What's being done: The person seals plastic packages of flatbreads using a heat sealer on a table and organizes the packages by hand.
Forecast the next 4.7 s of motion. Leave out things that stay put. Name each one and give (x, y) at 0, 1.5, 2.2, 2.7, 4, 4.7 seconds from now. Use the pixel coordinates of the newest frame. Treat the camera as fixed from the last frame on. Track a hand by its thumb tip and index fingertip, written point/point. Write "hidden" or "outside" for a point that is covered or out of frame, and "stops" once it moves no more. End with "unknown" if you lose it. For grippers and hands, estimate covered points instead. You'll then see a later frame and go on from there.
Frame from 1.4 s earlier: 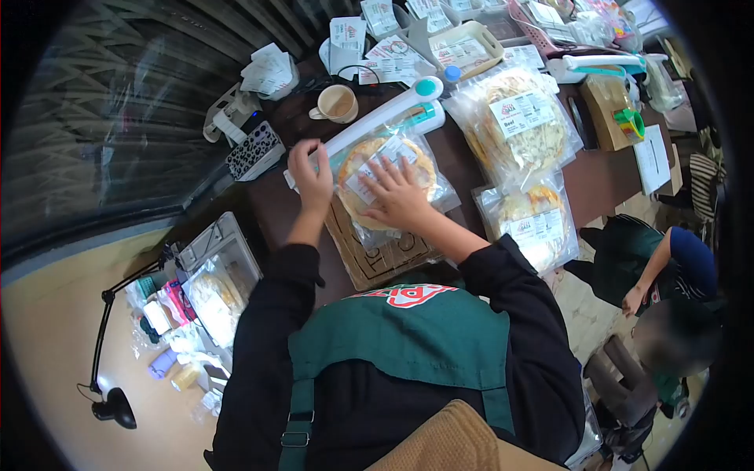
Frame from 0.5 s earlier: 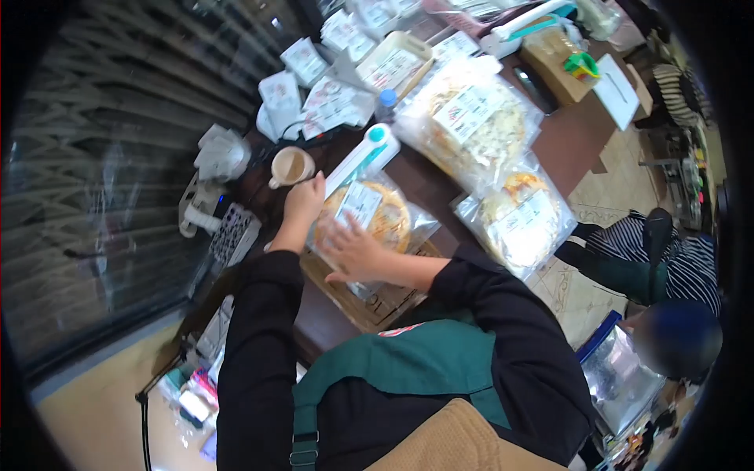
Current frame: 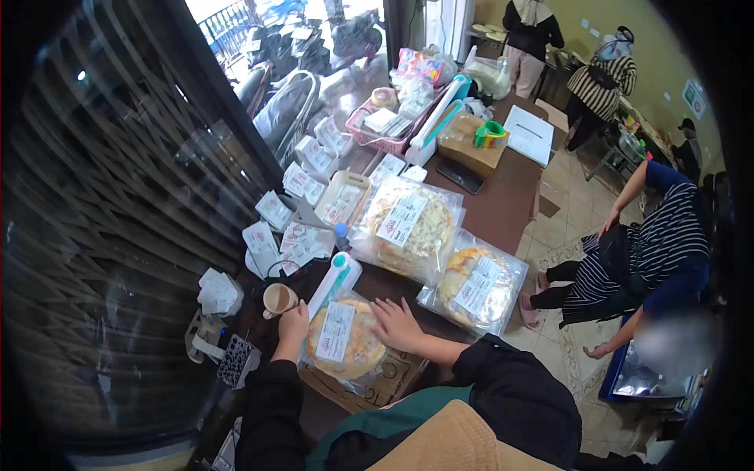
white and teal heat sealer: (326, 291) (322, 294) (308, 313) stops
bagged orange-topped flatbread: (346, 337) (346, 337) (434, 328) (483, 283) hidden hidden
left hand: (302, 302)/(304, 313) (305, 300)/(303, 309) (376, 348)/(394, 333) (434, 301)/(436, 298) outside (507, 454)/(511, 440)
right hand: (372, 328)/(375, 304) (389, 321)/(398, 322) (484, 293)/(467, 296) (524, 261)/(521, 267) outside outside

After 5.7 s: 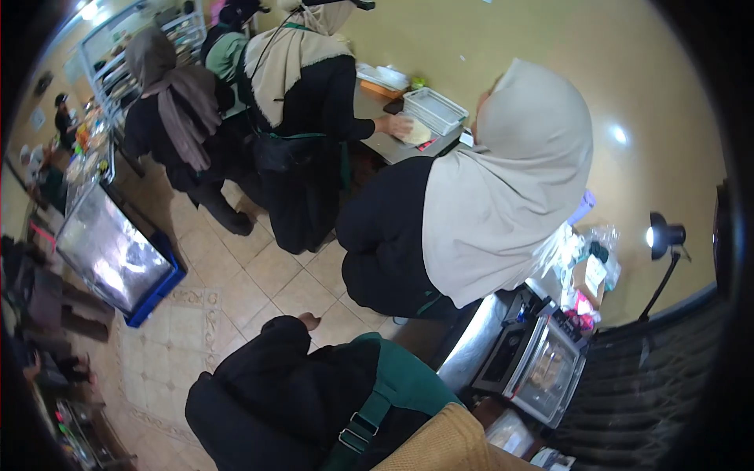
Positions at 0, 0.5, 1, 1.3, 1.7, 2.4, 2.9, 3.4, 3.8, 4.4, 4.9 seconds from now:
bagged speckled flatbread: (510, 433) (505, 440) (527, 439) outside outside outside outside outside outside outside outside
left hand: (322, 318)/(312, 327) (338, 329)/(328, 332) (429, 378)/(425, 374) outside outside outside outside outside outside outside outside
right hand: (551, 423)/(549, 418) (481, 447)/(479, 443) (537, 460)/(533, 458) outside outside outside outside outside outside stops

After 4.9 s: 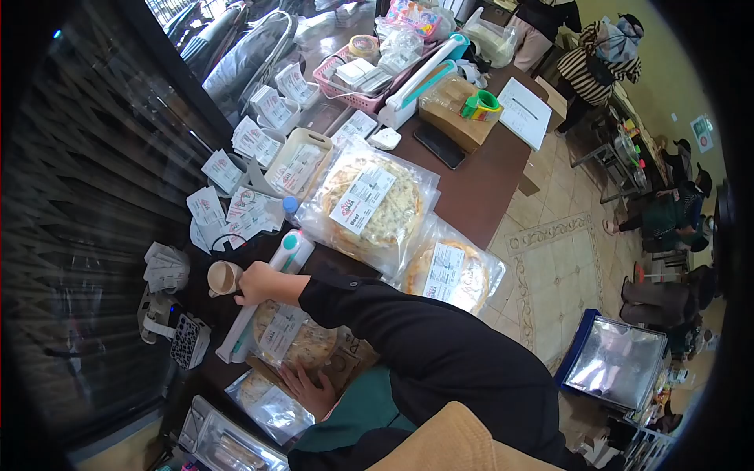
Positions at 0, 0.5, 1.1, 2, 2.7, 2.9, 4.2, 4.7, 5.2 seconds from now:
white and teal heat sealer: (262, 294) (260, 296) (254, 303) (246, 309) (247, 292) (257, 273) (256, 279) (254, 286) (254, 295)
bagged speckled flatbread: (295, 334) (295, 334) (297, 325) (294, 324) (296, 315) (296, 317) (299, 330) (294, 324) (361, 368)
left hand: (318, 373)/(296, 360) (319, 373)/(296, 360) (317, 375)/(292, 364) (318, 374)/(294, 366) (231, 334)/(220, 323) (229, 276)/(236, 274) (250, 266)/(249, 276) (243, 297)/(240, 282) (267, 416)/(255, 414)
right hand: (240, 301)/(256, 289) (239, 300)/(255, 288) (234, 301)/(248, 289) (217, 265)/(222, 276) (336, 301)/(340, 296) (341, 311)/(348, 311) (345, 321)/(351, 319) (343, 317)/(351, 316) (393, 370)/(363, 360)

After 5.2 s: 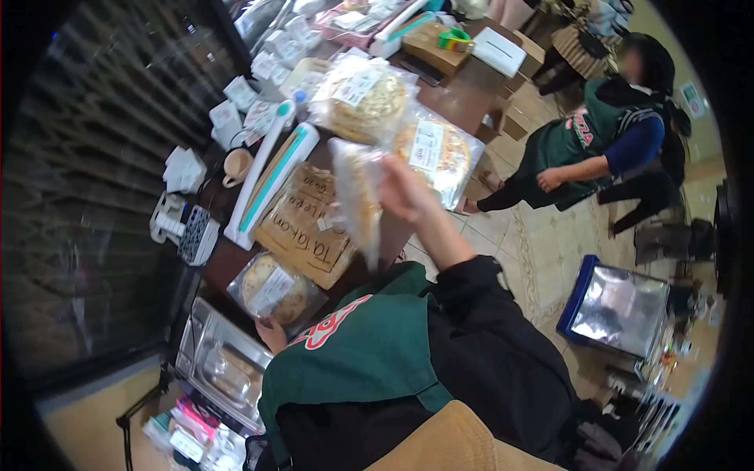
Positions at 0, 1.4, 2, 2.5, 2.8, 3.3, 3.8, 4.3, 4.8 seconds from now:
white and teal heat sealer: (269, 171) (269, 171) (269, 171) (269, 171) (269, 171) (269, 171) (257, 159) (271, 166) (272, 175)
bagged speckled flatbread: (359, 198) (429, 137) stops
bagged golden-brown flatbread: (276, 292) (253, 279) (331, 222) (313, 217) (308, 208) (296, 202) (294, 195) stops
left hand: (268, 313)/(256, 316) (223, 303)/(223, 300) (260, 225)/(265, 214) (258, 237)/(269, 235) (260, 220)/(262, 228) (253, 220)/(257, 229) (230, 185)/(221, 188) (255, 160)/(257, 177) (260, 169)/(261, 184)
right hand: (384, 155)/(359, 157) (389, 107)/(382, 112) (301, 208)/(307, 219) (306, 162)/(304, 177) (304, 156)/(318, 162) (290, 147)/(297, 147) (289, 224)/(270, 208) (287, 223)/(268, 203) (275, 209)/(265, 195)

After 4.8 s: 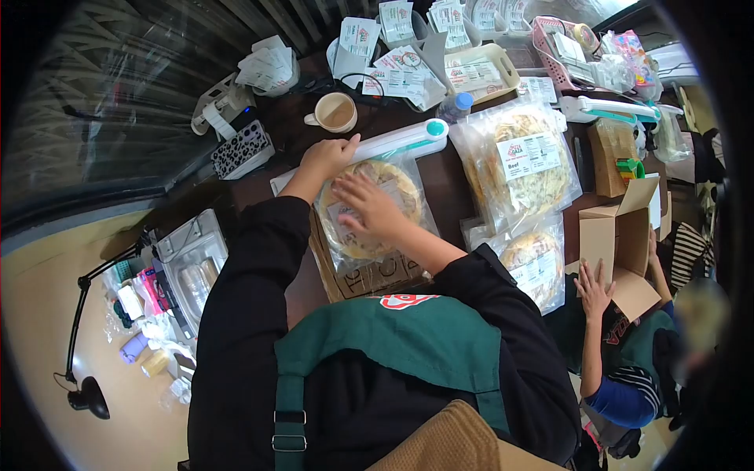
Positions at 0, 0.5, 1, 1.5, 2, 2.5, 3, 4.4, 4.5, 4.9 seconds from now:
white and teal heat sealer: (365, 152) (378, 147) (377, 146) (372, 148) (372, 145) (373, 144) (368, 146) (354, 139) stops
bagged golden-brown flatbread: (371, 210) (370, 213) (370, 213) (370, 213) (370, 213) (370, 213) (370, 213) (474, 310) (506, 311) (518, 272)
left hand: (356, 142)/(347, 150) (347, 141)/(340, 150) (351, 141)/(342, 154) (352, 142)/(345, 152) (352, 140)/(344, 153) (351, 140)/(343, 153) (353, 142)/(348, 150) (358, 270)/(343, 246) (375, 264)/(362, 239) (411, 262)/(397, 234)
right hand: (340, 219)/(340, 190) (338, 130)/(362, 140) (339, 128)/(365, 141) (338, 129)/(363, 140) (339, 128)/(363, 139) (339, 127)/(364, 140) (346, 136)/(361, 137) (534, 321)/(517, 305) (563, 331)/(549, 309) (563, 300)/(558, 290)

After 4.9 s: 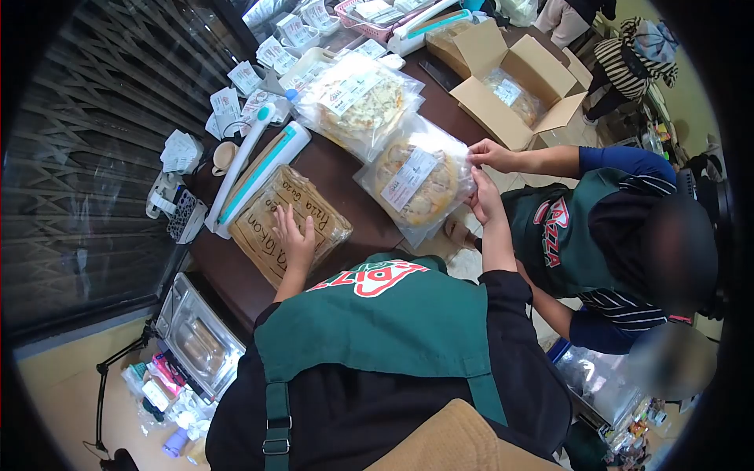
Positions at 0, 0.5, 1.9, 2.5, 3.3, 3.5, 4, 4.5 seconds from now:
bagged golden-brown flatbread: (417, 179) (410, 177) (429, 180) (430, 179) (358, 218) hidden hidden hidden
left hand: (309, 219)/(289, 205) (309, 238)/(287, 225) (320, 244)/(302, 228) (320, 244)/(302, 230) (306, 264)/(301, 255) (288, 274)/(287, 268) (313, 359)/(311, 350) (388, 442)/(384, 431)
right hand: (475, 169)/(465, 166) (463, 169)/(455, 175) (490, 161)/(480, 159) (472, 161)/(468, 163) (291, 152)/(293, 125) (229, 274)/(216, 259) (273, 313)/(275, 306) (261, 309)/(264, 306)

